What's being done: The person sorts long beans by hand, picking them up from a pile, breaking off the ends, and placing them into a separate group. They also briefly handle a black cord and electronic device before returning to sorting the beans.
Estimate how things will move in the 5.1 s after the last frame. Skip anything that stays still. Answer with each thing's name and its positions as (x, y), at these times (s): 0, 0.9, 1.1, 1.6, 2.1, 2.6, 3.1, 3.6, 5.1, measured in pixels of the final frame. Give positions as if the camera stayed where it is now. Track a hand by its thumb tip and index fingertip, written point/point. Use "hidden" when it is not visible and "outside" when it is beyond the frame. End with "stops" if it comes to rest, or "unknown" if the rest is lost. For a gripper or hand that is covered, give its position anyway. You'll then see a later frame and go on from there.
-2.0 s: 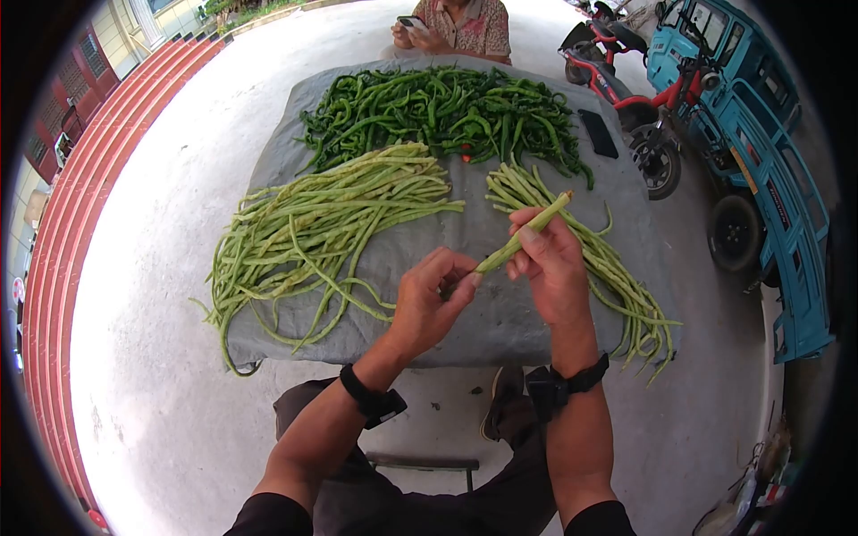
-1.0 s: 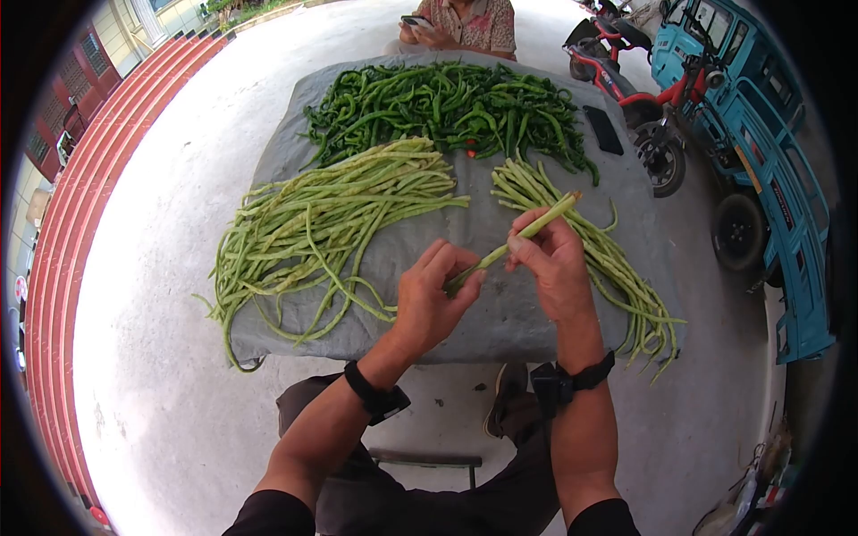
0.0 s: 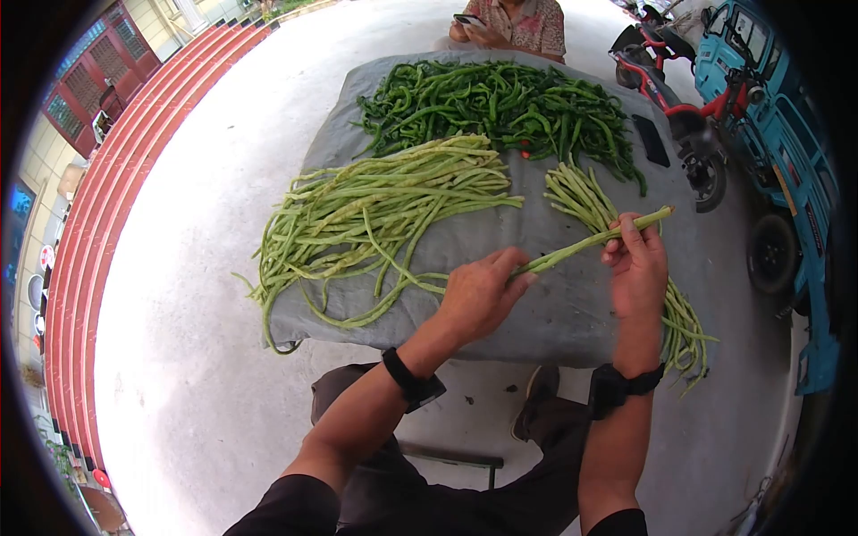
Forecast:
bunch of long green beans: (550, 260) (555, 281) (556, 283) (558, 284) (553, 290) (556, 294) (533, 303) (532, 301) (561, 271)
left hand: (530, 279)/(522, 263) (485, 242)/(485, 230) (450, 223)/(450, 211) (436, 199)/(433, 176) (439, 177)/(431, 159) (438, 182)/(433, 160) (449, 158)/(447, 138) (426, 149)/(427, 143) (543, 263)/(535, 247)
right hand: (632, 219)/(625, 216) (656, 221)/(650, 220) (654, 222)/(647, 221) (643, 218)/(637, 217) (632, 217)/(625, 217) (631, 218)/(623, 219) (627, 217)/(620, 216) (631, 217)/(622, 214) (572, 236)/(558, 223)

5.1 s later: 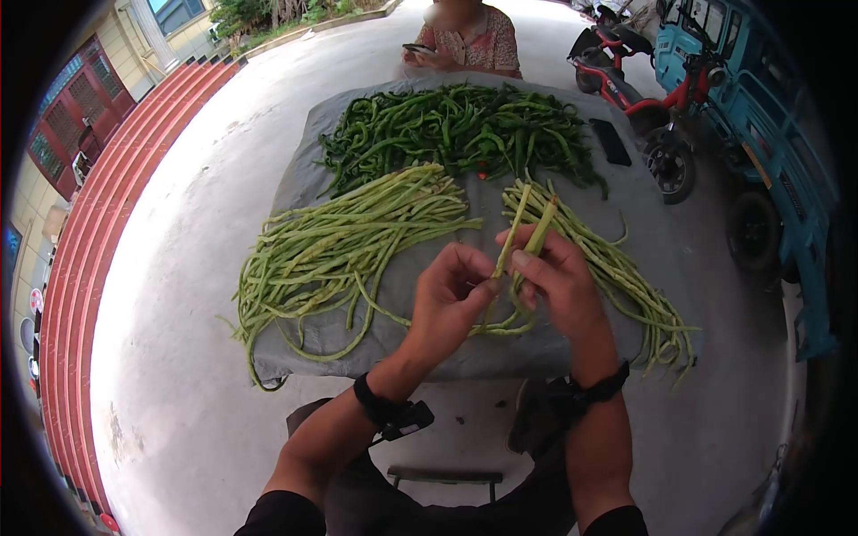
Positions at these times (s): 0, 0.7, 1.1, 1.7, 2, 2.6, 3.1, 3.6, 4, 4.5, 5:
bunch of long green beans: (513, 288) (516, 287) (514, 291) (507, 298) (509, 298) (499, 281) (496, 281) (494, 278) (470, 270) (455, 257) (472, 267)
left hand: (496, 283)/(486, 268) (501, 289)/(495, 273) (494, 271)/(501, 261) (499, 273)/(501, 277) (512, 282)/(506, 277) (504, 285)/(497, 279) (507, 284)/(497, 277) (496, 283)/(496, 275) (467, 241)/(485, 246) (440, 218)/(461, 216) (458, 225)/(480, 228)
right hand: (519, 254)/(505, 242) (521, 252)/(511, 251) (520, 251)/(511, 250) (520, 253)/(512, 250) (521, 252)/(514, 252) (513, 253)/(507, 250) (508, 252)/(505, 249) (500, 257)/(501, 254) (503, 260)/(504, 240) (473, 278)/(466, 245) (478, 271)/(475, 243)

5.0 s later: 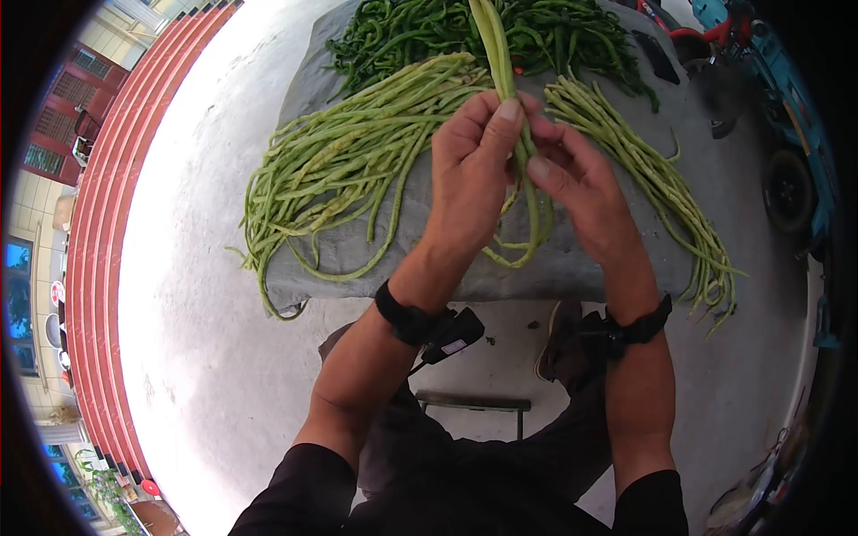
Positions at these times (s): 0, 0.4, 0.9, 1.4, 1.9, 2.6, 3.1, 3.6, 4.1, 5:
bunch of long green beans: (524, 158) (519, 155) (458, 128) (451, 126) (449, 125) (414, 154) (411, 158) (402, 149) (435, 131) (630, 182)
left hand: (507, 102)/(534, 109) (484, 89)/(518, 93) (376, 78)/(403, 65) (326, 84)/(352, 70) (316, 100)/(337, 84) (317, 82)/(347, 59) (303, 82)/(328, 61) (279, 97)/(305, 72) (325, 89)/(349, 69) (562, 131)/(567, 144)
right hand: (532, 163)/(525, 130) (509, 179)/(511, 135) (517, 181)/(506, 162) (548, 195)/(534, 166) (611, 185)/(601, 168) (557, 215)/(555, 170) (453, 241)/(457, 196) (486, 207)/(478, 187) (547, 182)/(547, 173) (724, 227)/(729, 214)

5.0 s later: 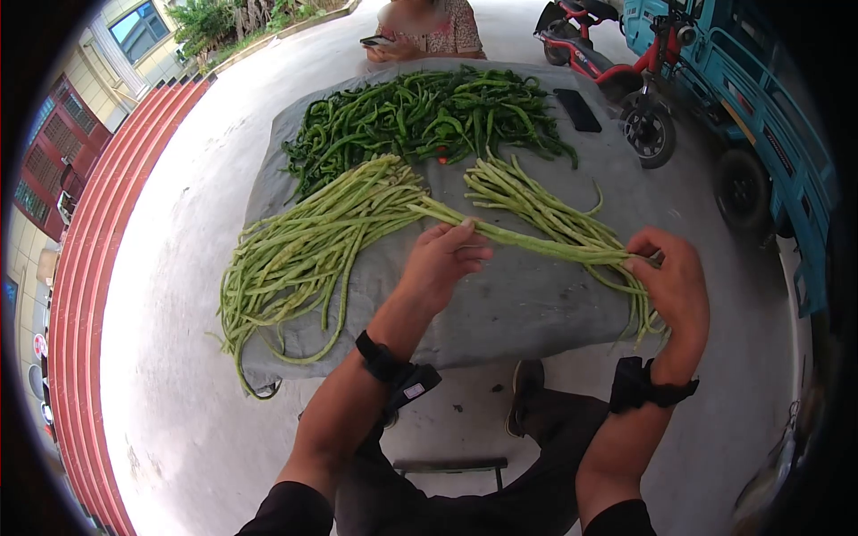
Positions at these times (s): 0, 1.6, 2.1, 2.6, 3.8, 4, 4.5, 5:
bunch of long green beans: (543, 247) (566, 226) (566, 226) (566, 226) hidden hidden hidden hidden
black cord: hidden (365, 395) (365, 395) (365, 455) (330, 519) (345, 518) (346, 526) outside
left hand: (466, 219)/(476, 227) (459, 137)/(456, 131) unknown
right hand: (633, 264)/(638, 250) (521, 273)/(525, 260) unknown

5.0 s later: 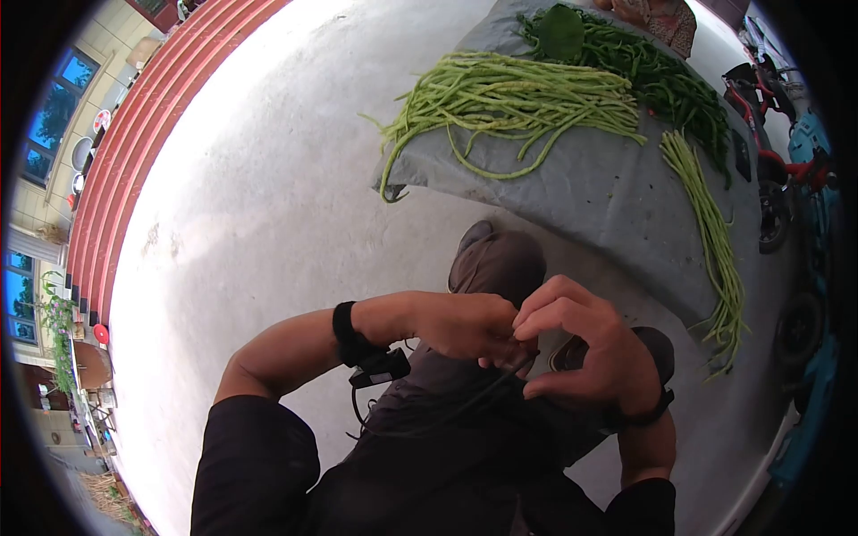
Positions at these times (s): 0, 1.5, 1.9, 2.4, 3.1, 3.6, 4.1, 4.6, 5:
black cord: (516, 368) (571, 292) (536, 305) (594, 295) (506, 315) stops
left hand: (522, 356)/(521, 363) (458, 367)/(463, 367) (391, 407)/(382, 417) (514, 361)/(516, 352) (601, 187)/(601, 185) (619, 144)/(617, 139) (573, 74)/(580, 60) (537, 68)/(535, 54) (545, 65)/(545, 61)
right hand: (524, 373)/(533, 335) (616, 308)/(608, 313) (565, 322)/(563, 328) (628, 310)/(634, 306) (624, 292)/(624, 274) (652, 173)/(649, 172) (628, 179)/(628, 179) (629, 188)/(630, 189) (631, 189)/(631, 191)

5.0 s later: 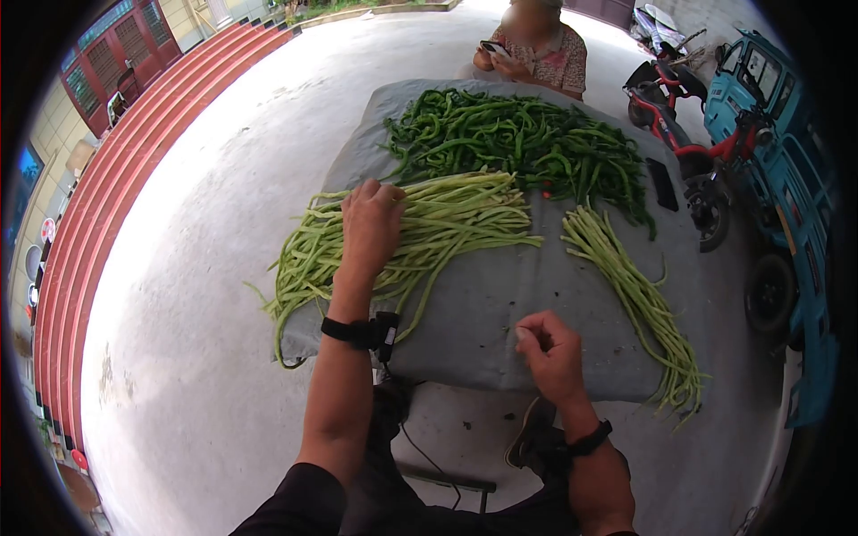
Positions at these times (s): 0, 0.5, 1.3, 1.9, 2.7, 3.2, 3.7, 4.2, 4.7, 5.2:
pair of long green beans: (382, 204) (471, 240) (554, 324) (551, 314) (549, 318) (548, 324) (561, 325) (560, 319) (560, 320) (551, 309)
left hand: (399, 204)/(399, 197) (488, 251)/(491, 237) (518, 350)/(519, 335) (544, 317)/(542, 306) (541, 313)/(538, 307) (542, 315)/(540, 310) (558, 336)/(567, 327) (553, 324)/(559, 324) (551, 323)/(553, 327) (512, 301)/(510, 286)
right hand: (521, 332)/(522, 333) (535, 313)/(518, 313) (608, 286)/(596, 276) (570, 297)/(559, 286) (568, 297)/(559, 299) (559, 304)/(552, 294) (593, 290)/(581, 287) (597, 290)/(589, 293) (598, 291)/(584, 285) (622, 288)/(613, 287)

